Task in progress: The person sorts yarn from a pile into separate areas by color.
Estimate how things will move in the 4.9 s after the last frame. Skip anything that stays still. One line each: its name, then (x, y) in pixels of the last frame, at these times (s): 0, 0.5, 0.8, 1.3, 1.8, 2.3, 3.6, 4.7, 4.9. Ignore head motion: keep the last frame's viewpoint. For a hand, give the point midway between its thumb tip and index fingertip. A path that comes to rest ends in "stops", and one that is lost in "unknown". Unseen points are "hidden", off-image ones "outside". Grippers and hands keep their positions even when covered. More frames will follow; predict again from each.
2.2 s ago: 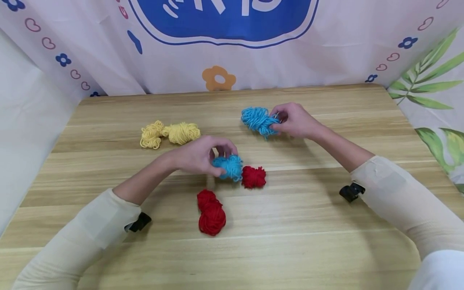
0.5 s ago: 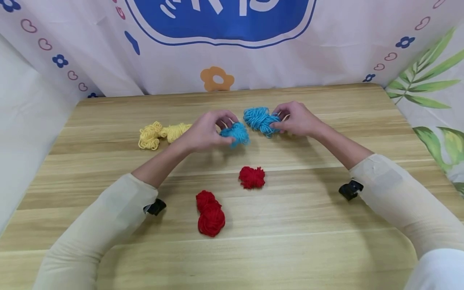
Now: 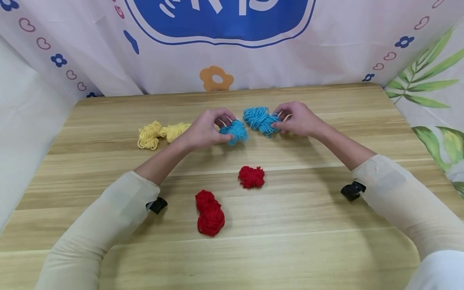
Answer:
left hand: (228, 131) (229, 128) (229, 127) (231, 126) (233, 127) (236, 127) (229, 128) (218, 140) (218, 143)
right hand: (267, 122) (268, 124) (270, 124) (270, 123) (274, 125) (274, 128) (267, 139) (259, 151) (258, 152)

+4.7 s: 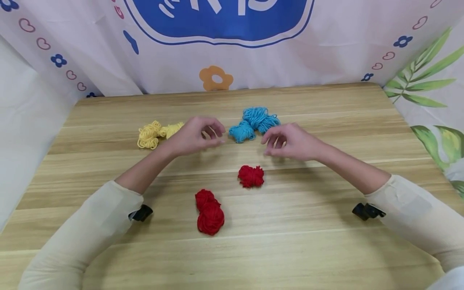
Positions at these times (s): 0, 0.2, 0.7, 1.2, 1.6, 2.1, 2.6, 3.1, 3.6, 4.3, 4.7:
small red yarn bundle: (251, 176) (251, 176) (251, 176) (251, 176) (251, 176) (251, 176) (251, 175) (252, 174) (256, 168) (260, 158) (264, 154)
left hand: (218, 139) (217, 143) (216, 147) (212, 151) (211, 154) (207, 156) (208, 159) (211, 160) (212, 165) (211, 173) (210, 183)
right hand: (258, 150) (257, 151) (254, 155) (251, 159) (248, 165) (247, 171) (248, 176) (251, 175) (254, 168) (258, 159) (262, 154)

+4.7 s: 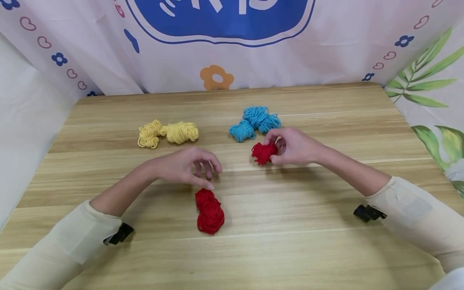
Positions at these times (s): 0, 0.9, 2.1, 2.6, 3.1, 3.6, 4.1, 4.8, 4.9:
small red yarn bundle: (265, 153) (272, 144) (276, 139) (279, 135) (283, 133) (287, 132) (293, 132) (305, 131) (306, 131)
large red yarn bundle: (210, 212) (210, 212) (212, 199) (216, 190) (218, 187) (222, 182) (226, 176) (228, 169) (229, 169)
left hand: (211, 182) (204, 196) (202, 189) (205, 180) (207, 176) (209, 172) (212, 167) (215, 160) (215, 159)
right hand: (262, 154) (269, 145) (273, 140) (276, 138) (280, 135) (285, 135) (290, 134) (302, 133) (303, 132)

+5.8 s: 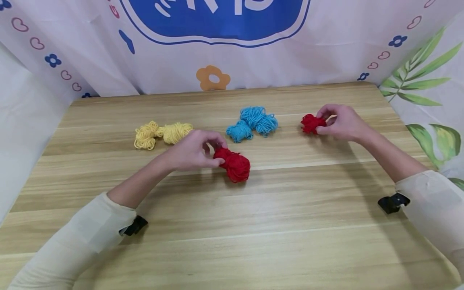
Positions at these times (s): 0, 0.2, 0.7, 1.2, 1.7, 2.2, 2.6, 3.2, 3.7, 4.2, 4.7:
small red yarn bundle: (313, 124) (315, 123) (320, 118) (322, 116) stops
large red yarn bundle: (233, 164) (236, 164) (243, 162) (248, 161) (256, 158) (267, 151) (273, 148) (281, 140) (288, 132) (292, 126) (301, 126)
left hand: (218, 157) (221, 156) (228, 155) (233, 154) (241, 151) (251, 145) (257, 142) (264, 135) (269, 127) (275, 122) (285, 121)
right hand: (309, 125) (311, 123) (315, 119) (318, 116) (319, 116) (320, 117) (319, 117) (319, 116) (322, 116) (327, 116) (328, 114)

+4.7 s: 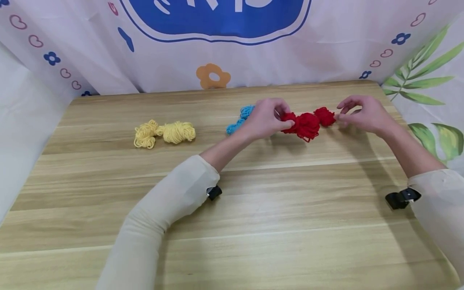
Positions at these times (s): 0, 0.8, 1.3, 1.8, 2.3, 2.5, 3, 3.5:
large red yarn bundle: (302, 126) (309, 128) (310, 127) (312, 126) (313, 126) (315, 126) (317, 123) (320, 123)
left hand: (285, 120) (296, 120) (297, 120) (299, 119) (301, 123) (299, 124) (298, 118) (301, 118)

